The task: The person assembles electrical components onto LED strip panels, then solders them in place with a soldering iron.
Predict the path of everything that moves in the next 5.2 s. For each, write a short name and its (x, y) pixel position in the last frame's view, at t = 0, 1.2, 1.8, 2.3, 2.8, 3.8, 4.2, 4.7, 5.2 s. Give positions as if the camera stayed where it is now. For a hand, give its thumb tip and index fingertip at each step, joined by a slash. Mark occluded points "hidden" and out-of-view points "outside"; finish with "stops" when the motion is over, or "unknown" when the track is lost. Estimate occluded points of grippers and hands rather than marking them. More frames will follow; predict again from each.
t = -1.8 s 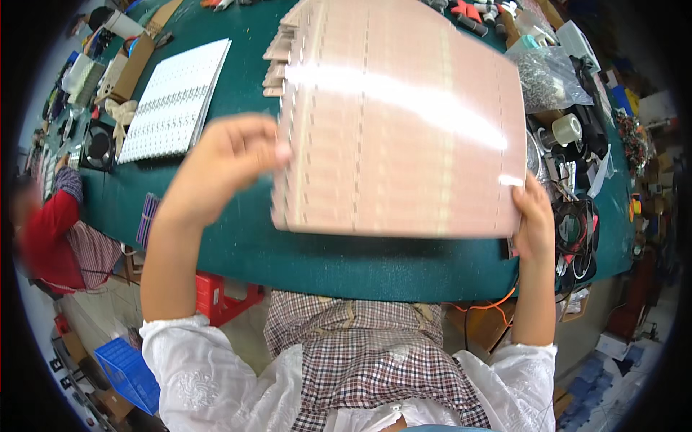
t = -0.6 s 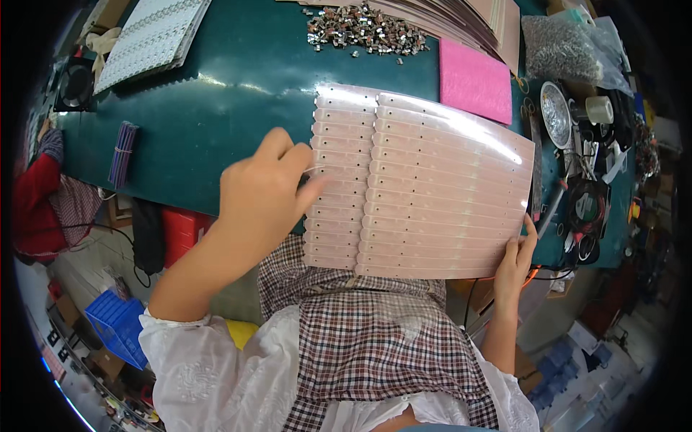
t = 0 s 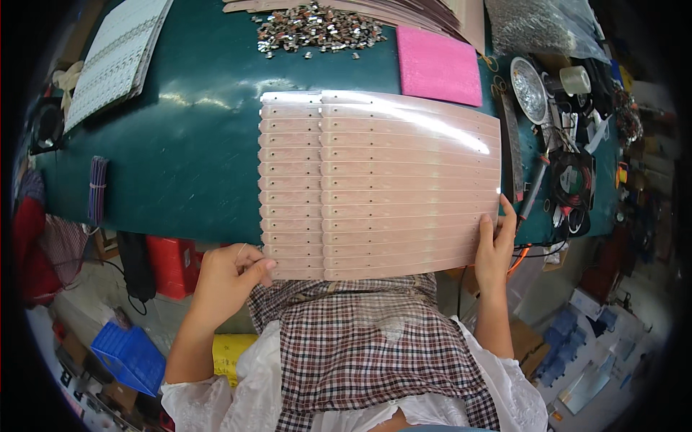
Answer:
thin solder wire: (257, 262) (315, 50) (326, 61) (309, 60) (312, 79) (310, 81) (315, 82) (319, 89) (322, 95)
small metal connector: hidden (353, 55) (385, 88) (379, 91) stops
left hand: (270, 261)/(265, 268) (315, 54)/(303, 52) (324, 63)/(318, 58) (315, 64)/(305, 61) (314, 82)/(306, 77) (314, 85)/(307, 80) (314, 84)/(307, 79) (316, 96)/(310, 86) (313, 95)/(308, 87)
right hand: (486, 217)/(501, 199) (358, 56)/(368, 58) (393, 88)/(391, 83) (391, 91)/(390, 85) (387, 94)/(387, 89) (380, 63)/(374, 55) (339, 51)/(341, 45) (348, 44)/(350, 41) (399, 69)/(396, 65)

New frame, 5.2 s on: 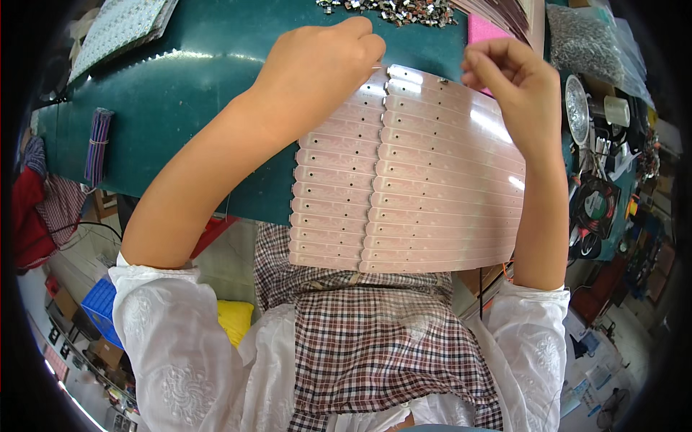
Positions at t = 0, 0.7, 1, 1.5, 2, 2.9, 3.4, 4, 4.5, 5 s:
thin solder wire: (377, 67) (366, 50) (358, 10) (379, 6) (359, 23) (374, 64) (380, 63) (366, 46) (354, 30) (357, 39)
small metal connector: (466, 73) (443, 89) (441, 90) (435, 94) (441, 93) stops
small metal connector: hidden hidden hidden hidden (398, 26) (479, 72) (484, 101) (448, 107) (443, 105) (439, 105)
left hand: (367, 65)/(362, 55) (368, 56)/(361, 47) (364, 24)/(354, 14) (379, 15)/(377, 5) (359, 35)/(350, 27) (366, 65)/(359, 57) (364, 65)/(358, 57) (356, 75)/(357, 67) (358, 41)/(349, 30) (360, 46)/(352, 38)
right hand: (470, 58)/(465, 54) (447, 90)/(447, 89) (446, 92)/(447, 90) (440, 98)/(446, 96) (403, 30)/(409, 24) (485, 76)/(482, 62) (488, 103)/(485, 89) (454, 113)/(453, 106) (453, 105)/(453, 100) (448, 108)/(450, 102)

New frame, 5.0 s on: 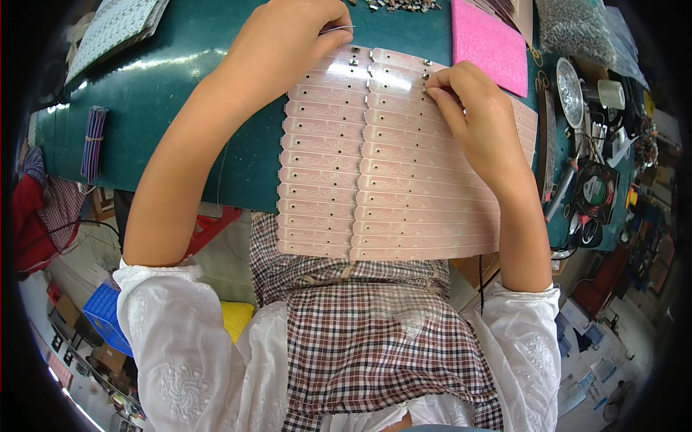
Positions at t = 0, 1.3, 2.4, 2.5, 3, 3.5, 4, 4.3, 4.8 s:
thin solder wire: (341, 28) (351, 35) (343, 40) (343, 35) outside (327, 19) (326, 49) (338, 64) (350, 69)
small metal connector: hidden hidden (462, 49) (461, 69) (430, 106) (427, 102) (421, 107) stops
small metal connector: hidden hidden hidden hidden hidden hidden (344, 66) (353, 73) (355, 76)
left hand: (344, 34)/(336, 27) (354, 41)/(351, 34) (349, 46)/(350, 40) (348, 44)/(348, 38) outside (329, 1)/outside (335, 62)/(328, 53) (344, 69)/(337, 62) (345, 71)/(338, 64)
right hand: (435, 91)/(437, 85) (378, 7)/(386, 4) (471, 50)/(462, 43) (470, 68)/(464, 60) (436, 112)/(435, 107) (433, 106)/(436, 103) (428, 109)/(433, 107) (432, 109)/(437, 107) (453, 46)/(458, 43)

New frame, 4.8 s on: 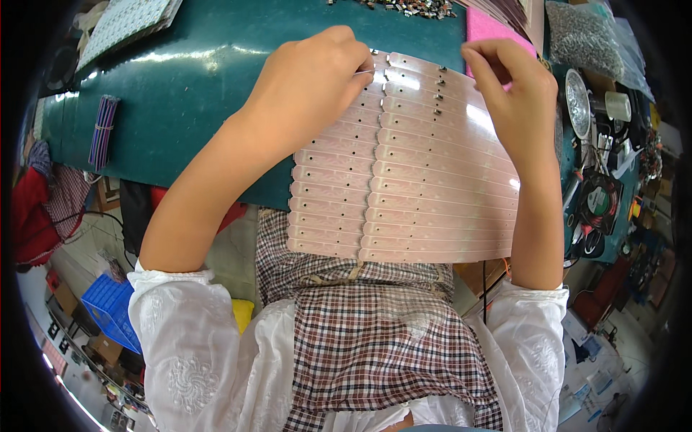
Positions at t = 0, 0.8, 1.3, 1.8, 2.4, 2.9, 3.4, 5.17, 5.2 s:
thin solder wire: (365, 72) (350, 10) hidden hidden hidden (320, 6) (329, 55) (332, 65) (332, 64)
small metal connector: hidden (404, 10) (458, 92) (437, 124) stops
small metal connector: hidden hidden hidden hidden hidden (354, 37) (355, 75) stops
left hand: (360, 74)/(353, 67) (363, 20)/(359, 9) (375, 3)/outside (366, 4)/outside outside (350, 30)/(340, 28) (357, 73)/(347, 73) (344, 78)/(343, 69) (344, 79)/(343, 70)
right hand: (466, 54)/(471, 51) (410, 13)/(417, 12) (465, 93)/(460, 85) (444, 127)/(447, 120) (438, 128)/(443, 122) (463, 65)/(466, 58) (438, 24)/(442, 20) (438, 144)/(439, 137) (438, 144)/(439, 138)

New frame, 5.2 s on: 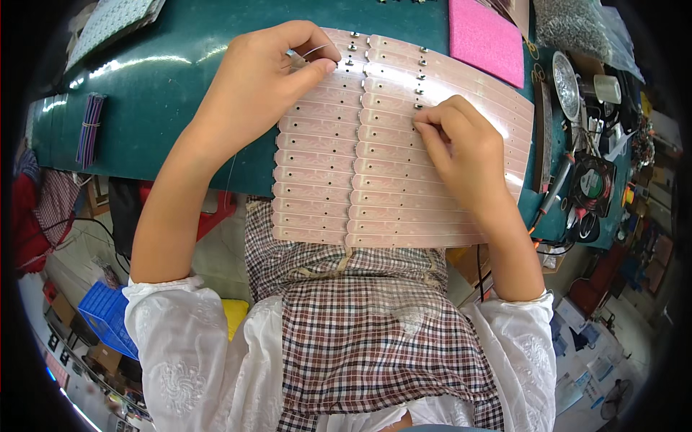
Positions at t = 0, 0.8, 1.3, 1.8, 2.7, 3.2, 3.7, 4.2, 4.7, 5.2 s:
thin solder wire: (313, 50) (336, 60) (344, 60) hidden hidden (326, 73) (333, 75) (326, 72) (318, 68) outside
small metal connector: (335, 64) (347, 70) hidden hidden (346, 77) stops
small metal connector: hidden hidden hidden hidden (431, 24) (458, 51) (476, 85) (431, 133) (415, 131) (413, 137)
left hand: (325, 64)/(324, 55) (340, 68)/(335, 59) (337, 70)/(333, 61) (336, 81)/(333, 73) outside (335, 85)/(330, 74) (338, 84)/(333, 75) (337, 96)/(335, 86) (327, 74)/(327, 65) (309, 3)/outside
right hand: (423, 126)/(424, 120) (450, 31)/(451, 22) (429, 5)/outside (434, 13)/(431, 2) (433, 27)/(436, 24) (466, 54)/(462, 44) (480, 90)/(478, 74) (437, 140)/(436, 129) (423, 135)/(425, 128) (422, 141)/(424, 135)

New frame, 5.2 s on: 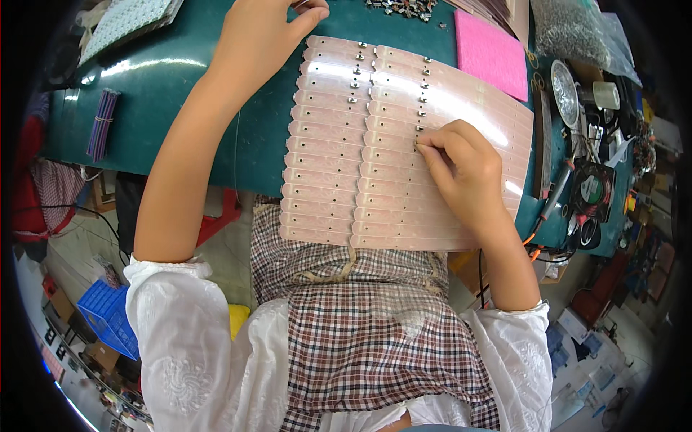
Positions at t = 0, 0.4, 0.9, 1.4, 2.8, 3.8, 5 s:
thin solder wire: (308, 3) outside outside (325, 90) (331, 96) (346, 99) hidden
small metal connector: hidden hidden (446, 23) (463, 66) (413, 157) stops
left hand: (320, 13)/(317, 5) outside (313, 4)/outside (336, 110)/(334, 100) (339, 108)/(334, 99) (345, 110)/(337, 101) (401, 21)/(395, 13)
right hand: (425, 148)/(427, 142) (428, 151)/(429, 144) (449, 24)/(451, 21) (468, 70)/(467, 66) (424, 162)/(426, 157) (427, 18)/(428, 15) (429, 34)/(436, 32)

